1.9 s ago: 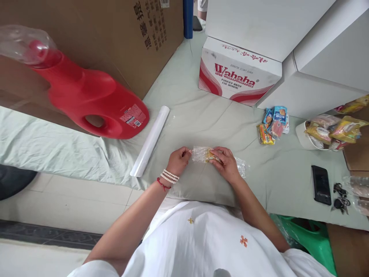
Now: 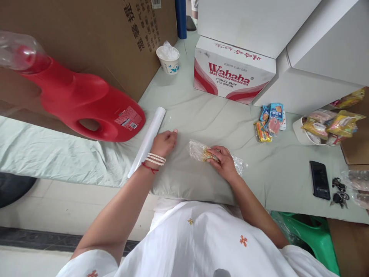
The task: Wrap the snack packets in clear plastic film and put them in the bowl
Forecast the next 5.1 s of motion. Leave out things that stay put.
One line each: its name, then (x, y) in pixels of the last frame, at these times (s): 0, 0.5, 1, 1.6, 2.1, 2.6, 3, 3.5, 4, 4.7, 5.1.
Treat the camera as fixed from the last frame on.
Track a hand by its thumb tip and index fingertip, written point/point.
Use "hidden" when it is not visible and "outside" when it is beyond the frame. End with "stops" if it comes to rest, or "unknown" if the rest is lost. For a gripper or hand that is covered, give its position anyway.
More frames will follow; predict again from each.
yellow snack packet: (209, 156) (208, 156) (215, 157) (215, 156) (207, 152) (220, 160) (254, 149) (286, 138) stops
clear plastic film strip: (215, 156) (215, 156) (224, 156) (215, 152) (210, 149) (221, 159) (254, 148) (286, 138) stops
white paper cup with blue pattern: (169, 61) (169, 61) (169, 61) (169, 61) (169, 61) (169, 61) (169, 61) (169, 61) (161, 67) (217, 145) (217, 145)
bunch of crumpled plastic film: (168, 51) (168, 51) (168, 51) (168, 51) (168, 51) (168, 51) (168, 51) (168, 51) (160, 61) (214, 144) (209, 145)
left hand: (179, 132)/(178, 141) (194, 149)/(190, 152) (216, 157)/(218, 157) (213, 163)/(219, 157) (201, 155)/(204, 154) (219, 160)/(218, 160) (225, 167)/(223, 165) (178, 151)/(177, 150) (173, 73)/(168, 75) (208, 163)/(214, 161) (203, 161)/(211, 155)
right hand: (208, 159)/(207, 149) (214, 163)/(209, 155) (221, 164)/(213, 157) (220, 150)/(221, 151) (204, 161)/(208, 148) (229, 160)/(224, 154) unknown

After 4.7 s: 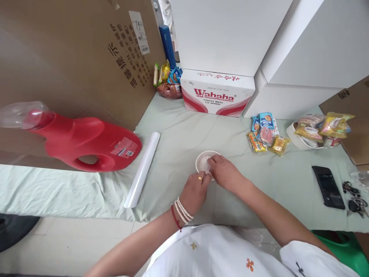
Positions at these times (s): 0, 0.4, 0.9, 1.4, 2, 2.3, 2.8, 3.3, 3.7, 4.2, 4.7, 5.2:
white paper cup with blue pattern: (207, 165) (208, 163) (215, 167) (222, 167) (223, 173) (224, 175) (223, 173) (245, 177) outside hidden hidden hidden
bunch of crumpled plastic film: (205, 163) (203, 163) (216, 166) (230, 170) (238, 126) (237, 121) stops
crumpled clear film piece: hidden hidden hidden hidden (221, 171) (221, 177) (242, 141) (251, 129) stops
white bowl of snack packets: (314, 133) (314, 133) (314, 133) (314, 133) (314, 133) (314, 133) (314, 133) (314, 133) (314, 133) (318, 130) (314, 130) (327, 120)
left hand: (204, 182)/(210, 179) (198, 180)/(205, 174) (203, 180)/(214, 177) (208, 182)/(221, 177) (206, 183)/(215, 177) (212, 184)/(218, 181) (212, 186)/(216, 185) (227, 192)/(233, 184) (214, 186)/(215, 182) (209, 190)/(209, 183) (205, 191)/(205, 186) (206, 191)/(206, 185)
right hand: (212, 169)/(204, 163) (206, 172)/(201, 168) (216, 176)/(209, 164) (230, 176)/(222, 163) (248, 125)/(251, 125) (222, 172)/(215, 170) (249, 135)/(244, 133) (257, 193)/(250, 192) outside (304, 144)/(305, 140) (301, 145)/(302, 143) (318, 133)/(318, 134)

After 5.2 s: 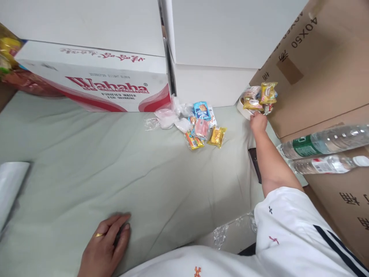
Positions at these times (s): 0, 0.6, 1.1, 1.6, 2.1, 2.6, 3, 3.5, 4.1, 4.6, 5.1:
yellow snack packet: (217, 137) (217, 137) (217, 137) (217, 137) (217, 137) (217, 137) (217, 137) (217, 137) (217, 137) (228, 128) (222, 123)
clear plastic film strip: (217, 137) (217, 137) (217, 137) (217, 137) (217, 137) (217, 137) (217, 137) (217, 137) (217, 137) (231, 126) (230, 122)
white bowl of snack packets: (256, 102) (254, 90) stops
pink translucent bowl: (32, 83) (32, 83) (37, 85) (27, 110) (87, 177) (125, 129) (199, 203) (249, 136) (239, 120) (234, 119) (234, 119)
pile of assorted snack packets: (9, 55) (9, 55) (3, 56) outside (80, 157) (115, 141) (115, 141) (115, 141) (122, 138) (125, 137) (125, 137)
left hand: (128, 227)/(130, 217) (86, 205)/(92, 202) (46, 97)/(40, 89) (44, 123)/(48, 118) (67, 197)/(69, 197) (91, 133)/(82, 144) (154, 189)/(160, 190) (176, 171)/(185, 161) (158, 168)/(169, 154) (158, 169)/(168, 157) (158, 169)/(167, 157)
right hand: (252, 116)/(253, 117) (243, 109)/(247, 102) unknown

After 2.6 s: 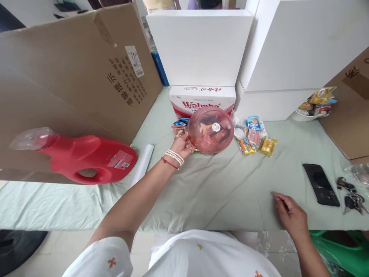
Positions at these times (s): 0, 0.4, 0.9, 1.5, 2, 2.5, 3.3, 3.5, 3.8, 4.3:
yellow snack packet: (268, 146) (268, 146) (268, 146) (268, 146) (284, 136) (280, 132) (263, 127) stops
clear plastic film strip: (268, 146) (268, 146) (268, 146) (268, 146) (285, 137) (283, 133) (283, 135) (283, 135) hidden hidden
crumpled clear film piece: (239, 133) (239, 133) (239, 133) (239, 133) (239, 133) (239, 133) (239, 133) (239, 133) (239, 133) (245, 143)
pink translucent bowl: (211, 130) (262, 188) (309, 145) (294, 132) (289, 131) stops
pile of assorted snack packets: (183, 129) (183, 129) (183, 129) (200, 136) stops
pink snack packet: (254, 138) (254, 138) (254, 138) (254, 138) (254, 138) (254, 138) (282, 131) (290, 129) (286, 130) (286, 130)
orange snack packet: (246, 146) (246, 146) (246, 146) (246, 146) (246, 146) (246, 146) (246, 146) (246, 146) (246, 146) (252, 155)
left hand: (192, 131)/(189, 136) (222, 173)/(226, 175) (234, 165)/(240, 159) (218, 161)/(227, 152) (217, 162)/(226, 155) stops
right hand: (276, 199)/(273, 196) (290, 210)/(276, 198) (322, 172)/(320, 167) (283, 147)/(279, 153) (285, 137)/(290, 136) (287, 129)/(288, 130) unknown

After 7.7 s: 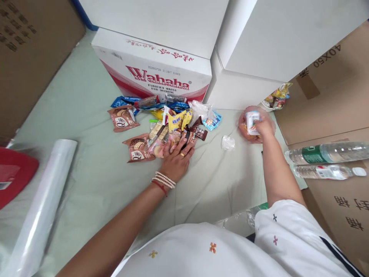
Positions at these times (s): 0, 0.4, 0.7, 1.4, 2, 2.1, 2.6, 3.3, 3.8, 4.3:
crumpled clear film piece: (228, 143) (228, 143) (228, 143) (228, 143) (226, 148) (206, 168) (162, 211) (158, 235) (167, 229) (176, 212)
small blue snack packet: (212, 120) (212, 120) (212, 119) (261, 123) (262, 127) stops
left hand: (187, 159)/(198, 149) (187, 159)/(199, 148) (187, 159)/(197, 150) (187, 159)/(198, 150) (181, 191)/(185, 191) (183, 193)/(184, 194) (169, 205)/(168, 204) (160, 221)/(160, 218) (166, 223)/(161, 222) (148, 217)/(146, 216)
right hand: (257, 117)/(255, 115) (230, 115)/(231, 120) (215, 117)/(217, 116) (262, 117)/(264, 118) (224, 151)/(224, 151) (208, 165)/(209, 165) (173, 202)/(177, 200) (174, 213)/(179, 209) (173, 213)/(175, 210) (203, 202)/(205, 200)

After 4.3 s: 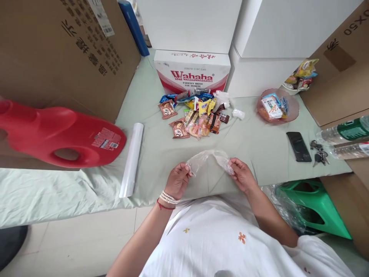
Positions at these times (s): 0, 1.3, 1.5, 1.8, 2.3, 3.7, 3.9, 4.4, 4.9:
crumpled clear film piece: (210, 157) (218, 159) (219, 157) (212, 159) (211, 160) (214, 162) (214, 163) (202, 166) (209, 164)
left hand: (190, 166)/(187, 170) (199, 171)/(198, 173) (201, 172)/(200, 175) (191, 165)/(192, 165) (197, 155)/(198, 162) (201, 165)/(199, 167) (204, 167)/(202, 169) (200, 161)/(197, 161) (195, 161)/(195, 165)
right hand: (228, 163)/(230, 165) (226, 167)/(226, 169) (209, 166)/(210, 164) (213, 162)/(213, 164) (219, 163)/(218, 163) (224, 166)/(226, 164) (218, 169)/(217, 163) (207, 159)/(203, 161) (219, 169)/(221, 158)

